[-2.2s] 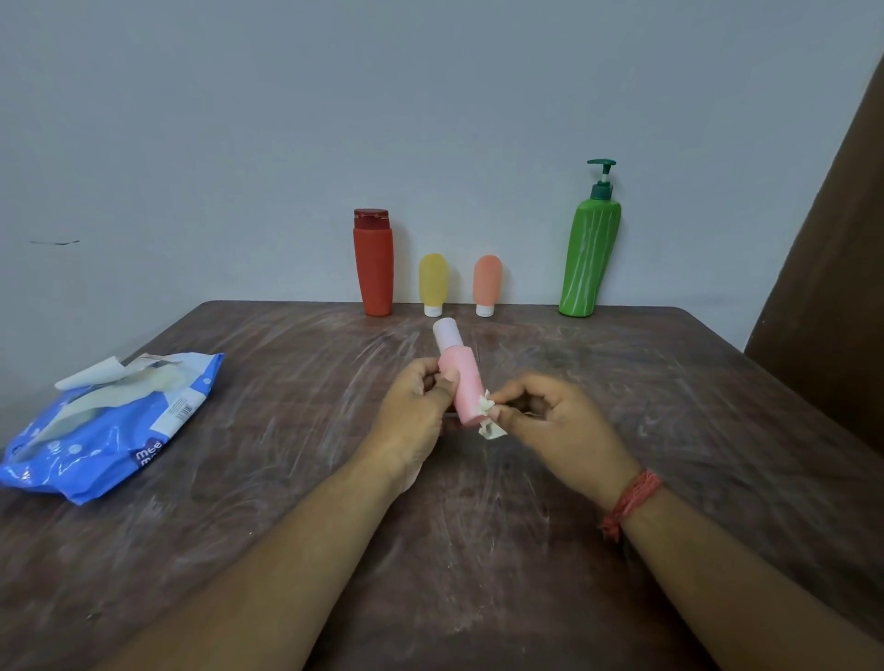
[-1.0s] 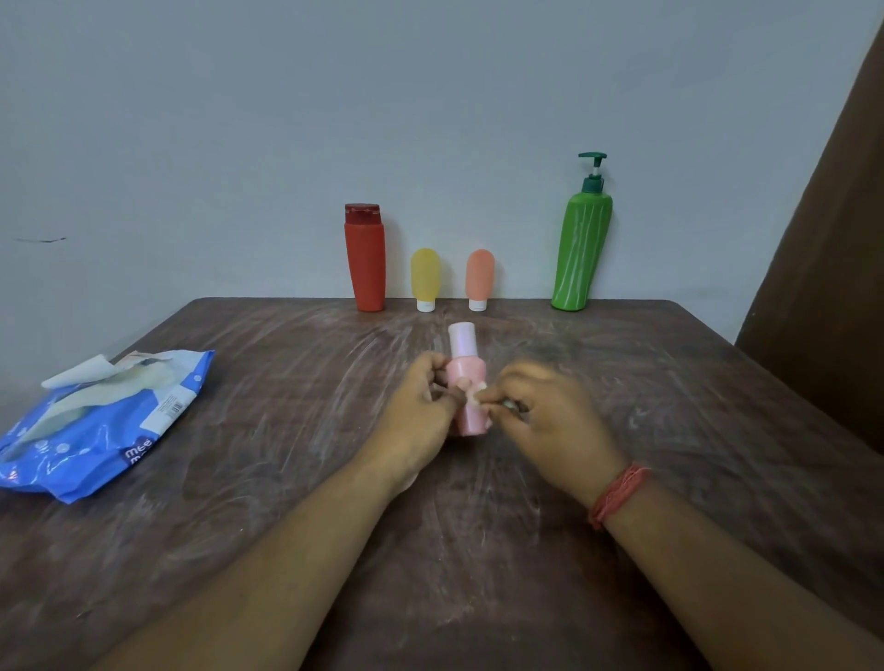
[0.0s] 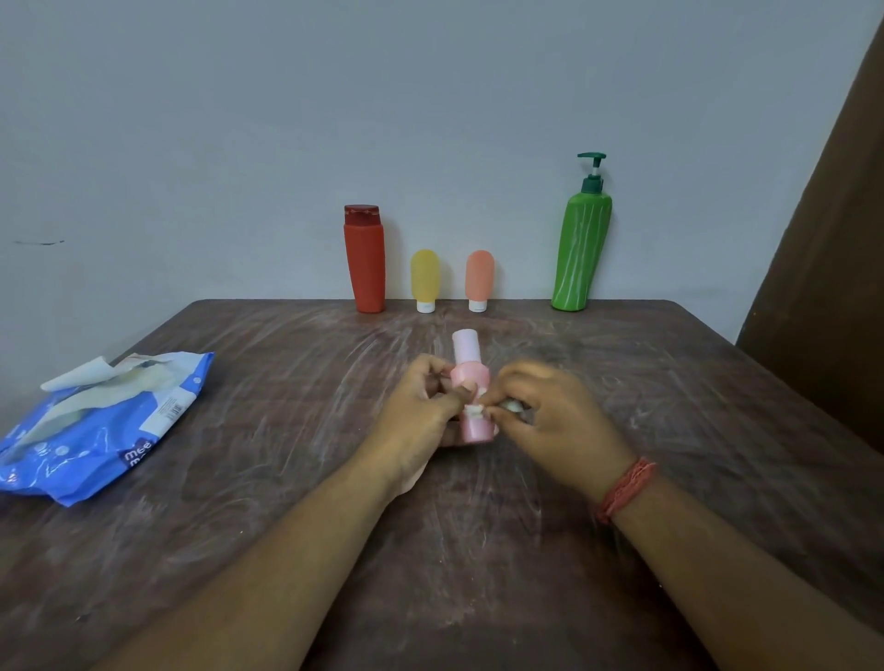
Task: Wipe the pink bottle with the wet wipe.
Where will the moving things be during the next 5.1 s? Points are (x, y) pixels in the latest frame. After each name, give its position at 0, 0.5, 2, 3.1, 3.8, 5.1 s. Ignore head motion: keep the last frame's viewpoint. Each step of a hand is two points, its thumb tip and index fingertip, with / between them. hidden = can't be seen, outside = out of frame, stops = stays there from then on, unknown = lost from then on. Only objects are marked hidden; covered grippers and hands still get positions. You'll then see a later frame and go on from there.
small pink bottle: (471, 386) (480, 382) (433, 379) (476, 394) (485, 385) (450, 387)
crumpled white wet wipe: (481, 410) (503, 372) (433, 434) (493, 371) (491, 351) (453, 394)
left hand: (472, 382)/(464, 380) (462, 361)/(486, 365) (434, 359)/(454, 376) (466, 368)/(482, 359) (489, 367)/(495, 361) (452, 372)/(470, 354)
right hand: (490, 412)/(482, 404) (502, 371)/(501, 368) (441, 436)/(434, 431) (499, 378)/(491, 370) (514, 362)/(501, 348) (473, 405)/(459, 392)

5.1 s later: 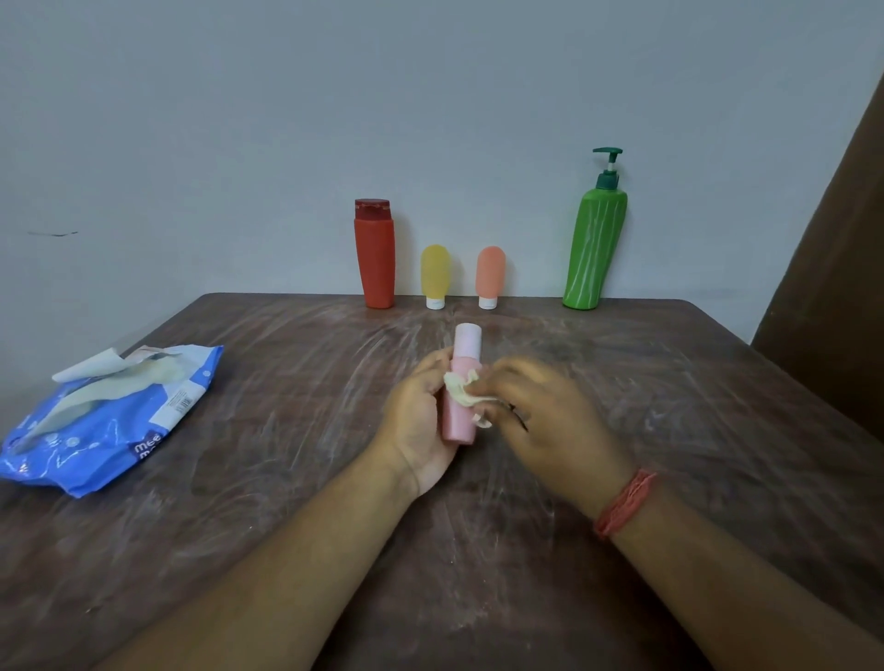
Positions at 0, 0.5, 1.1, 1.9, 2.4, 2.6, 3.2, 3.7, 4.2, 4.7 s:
small pink bottle: (463, 385) (478, 390) (461, 382) (470, 399) (457, 386) (472, 398) (458, 386) (483, 395) (446, 372) (463, 390)
crumpled white wet wipe: (466, 392) (479, 372) (461, 399) (463, 395) (475, 427) (475, 402) (478, 414) (493, 388) (476, 415) (460, 410)
left hand: (464, 369)/(483, 351) (466, 371)/(490, 355) (452, 366)/(479, 354) (475, 372)/(474, 363) (466, 363)/(456, 351) (481, 370)/(466, 357) (468, 359)/(453, 350) (491, 367)/(475, 355) (432, 341)/(447, 332) (454, 359)/(472, 348)
right hand: (486, 403)/(471, 390) (500, 381)/(490, 370) (485, 401)/(474, 391) (482, 407)/(469, 394) (476, 421)/(482, 421) (481, 402)/(486, 404) (482, 415)/(492, 416) (487, 396)/(497, 393) (475, 420)/(483, 414) (476, 420)/(462, 406)

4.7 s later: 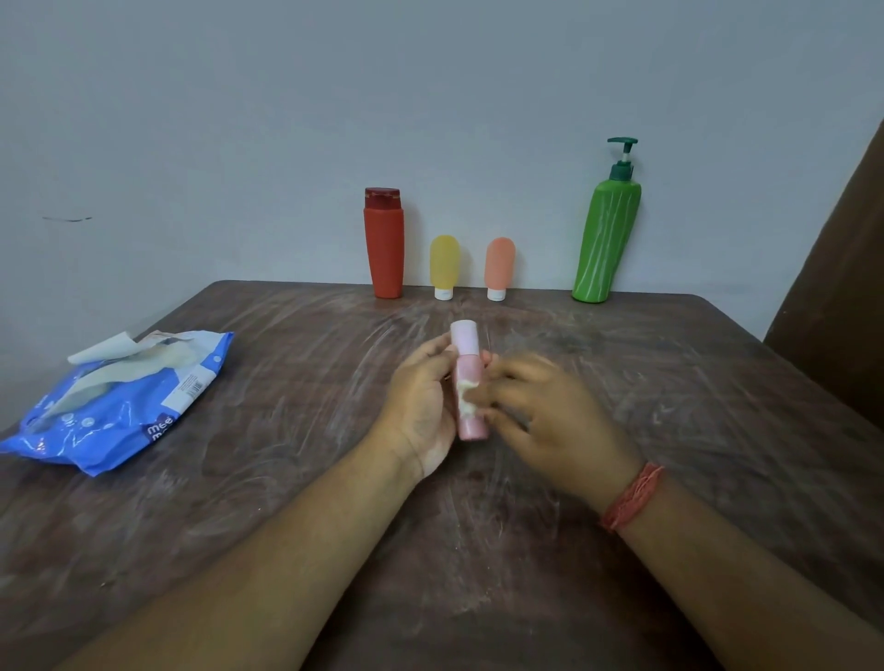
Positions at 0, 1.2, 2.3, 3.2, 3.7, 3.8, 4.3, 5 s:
small pink bottle: (470, 380) (480, 382) (491, 376) (475, 352) (491, 357) (495, 358) (537, 395) (579, 334)
crumpled white wet wipe: (467, 400) (504, 369) (472, 395) (509, 398) (511, 400) (516, 399) (527, 385) (614, 311)
left hand: (461, 349)/(480, 339) (466, 349)/(484, 330) (474, 335)/(492, 318) (455, 325)/(453, 286) (462, 334)/(469, 296) (465, 333)/(464, 293) (493, 371)/(486, 331) (516, 359)/(513, 319)
right hand: (482, 410)/(469, 396) (506, 373)/(504, 369) (518, 368)/(492, 359) (511, 377)/(515, 381) (507, 386)/(510, 376) (507, 384)/(514, 375) (523, 365)/(527, 366) (621, 292)/(620, 295)

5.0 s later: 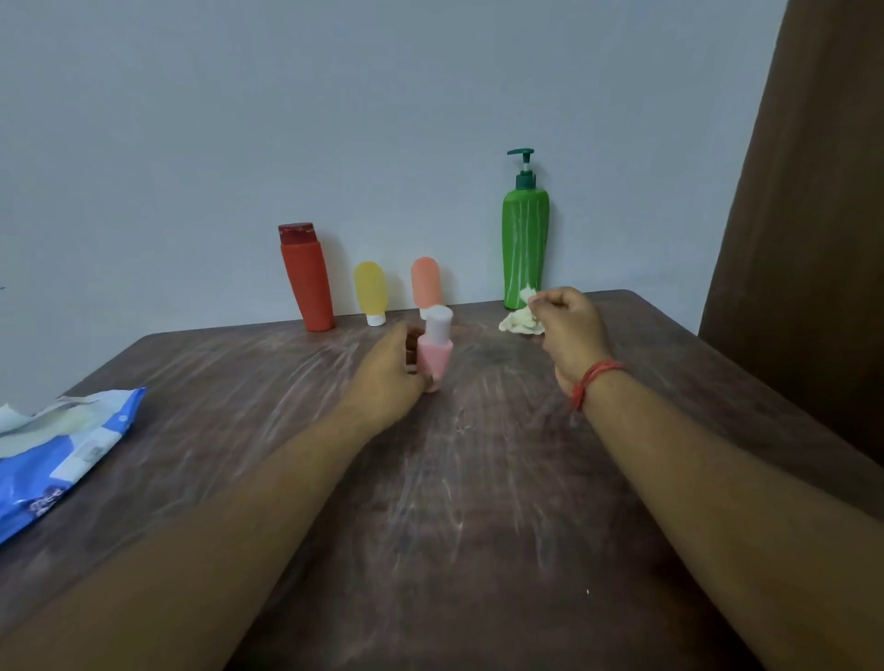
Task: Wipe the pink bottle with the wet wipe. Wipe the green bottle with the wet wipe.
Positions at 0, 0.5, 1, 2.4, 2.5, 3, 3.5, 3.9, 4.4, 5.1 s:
small pink bottle: (435, 349) (476, 288) stops
crumpled white wet wipe: (524, 317) (582, 309) (575, 308) (568, 312) (568, 312) (567, 312) (568, 313) (572, 312) (587, 306) (527, 328)
green pump bottle: (524, 239) (524, 239) (524, 239) (524, 239) (524, 239) (524, 239) (524, 239) (524, 239) (528, 242) (427, 311)
left hand: (432, 378)/(426, 338) (467, 309)/(464, 292) (475, 301)/(466, 282) (475, 302)/(468, 283) (476, 302)/(469, 286) (476, 302)/(466, 284) (480, 298)/(462, 285) (522, 225)/(489, 196) (540, 220)/(513, 202) (430, 249)/(406, 242)
right hand: (527, 298)/(526, 301) (589, 290)/(590, 291) (583, 290)/(580, 292) (577, 296)/(575, 296) (577, 296)/(573, 294) (576, 295)/(573, 295) (576, 295)/(574, 294) (581, 294)/(580, 293) (598, 290)/(597, 289) (553, 319)/(538, 310)

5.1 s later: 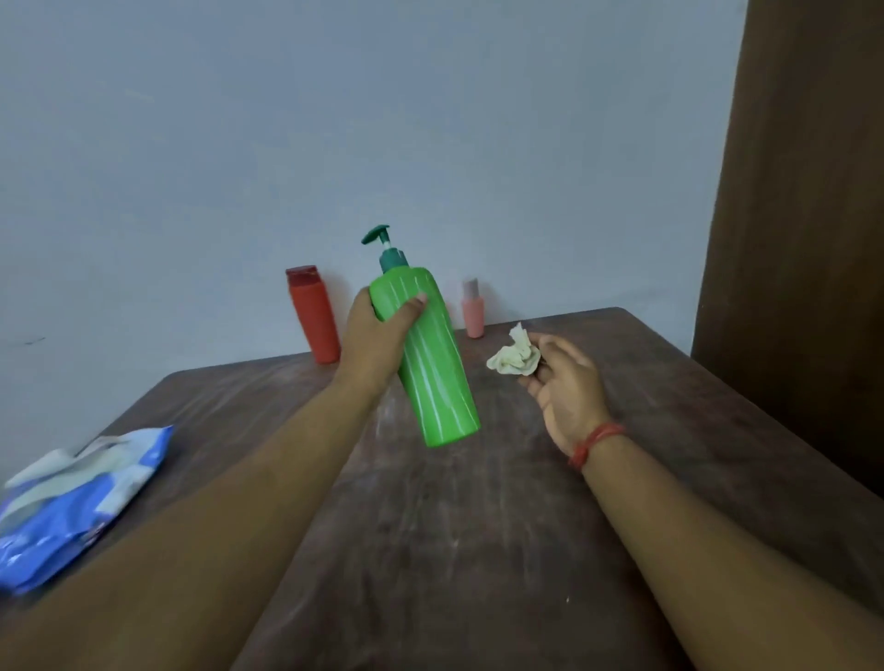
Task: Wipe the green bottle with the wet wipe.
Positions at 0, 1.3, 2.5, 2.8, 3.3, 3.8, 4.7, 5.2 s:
crumpled white wet wipe: (514, 356) (388, 382) (339, 344) (375, 313) (363, 319) (349, 318) (339, 320) (399, 328)
green pump bottle: (421, 346) (367, 495) (339, 435) (360, 433) (352, 433) (347, 433) (355, 434) (339, 447)
left hand: (421, 293)/(400, 285) (359, 432)/(379, 422) (339, 420)/(343, 386) (371, 412)/(362, 374) (359, 409)/(351, 367) (358, 399)/(349, 361) (374, 405)/(360, 365) (351, 411)/(362, 385)
right hand: (538, 346)/(523, 339) (397, 386)/(387, 378) (367, 371)/(356, 337) (386, 339)/(381, 306) (390, 347)/(375, 314) (376, 354)/(366, 316) (363, 351)/(346, 313) (380, 355)/(387, 315)

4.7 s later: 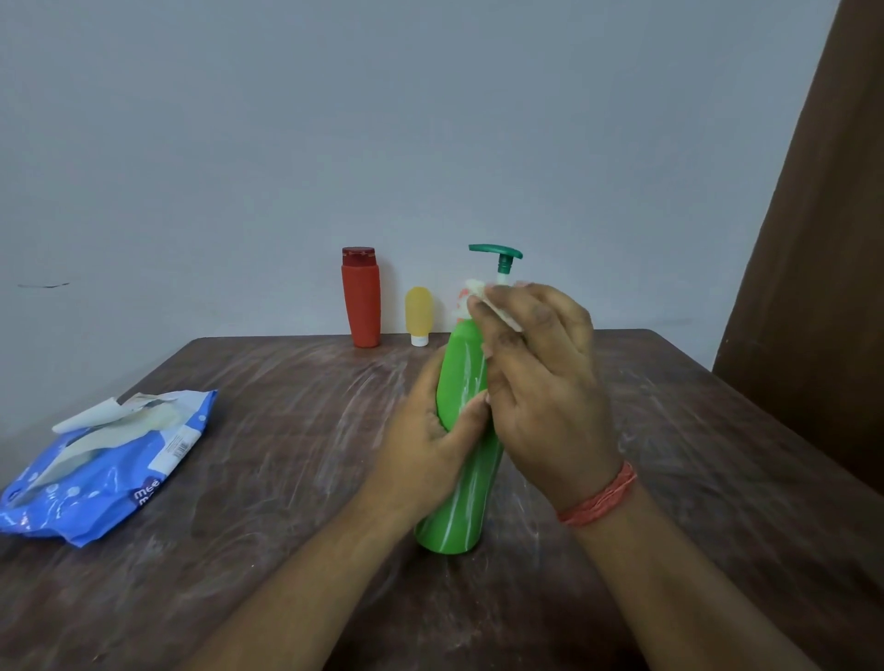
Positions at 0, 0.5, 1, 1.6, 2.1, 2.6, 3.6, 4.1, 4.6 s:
crumpled white wet wipe: (479, 299) (520, 316) (510, 321) (506, 331) (512, 329) (514, 327) (555, 358) (492, 314) (531, 364)
green pump bottle: (467, 415) (446, 427) (451, 441) (455, 443) (453, 442) (455, 443) (454, 437) (455, 432) (452, 430)
left hand: (490, 388)/(486, 346) (473, 391)/(471, 368) (485, 403)/(478, 372) (486, 409)/(486, 376) (486, 410)/(486, 370) (488, 410)/(490, 375) (484, 401)/(480, 363) (484, 396)/(481, 361) (471, 395)/(467, 357)
right hand: (501, 332)/(485, 293) (502, 339)/(504, 302) (517, 341)/(516, 318) (516, 345)/(508, 319) (515, 348)/(513, 318) (515, 349)/(511, 316) (505, 345)/(537, 324) (519, 350)/(492, 320) (524, 343)/(520, 323)

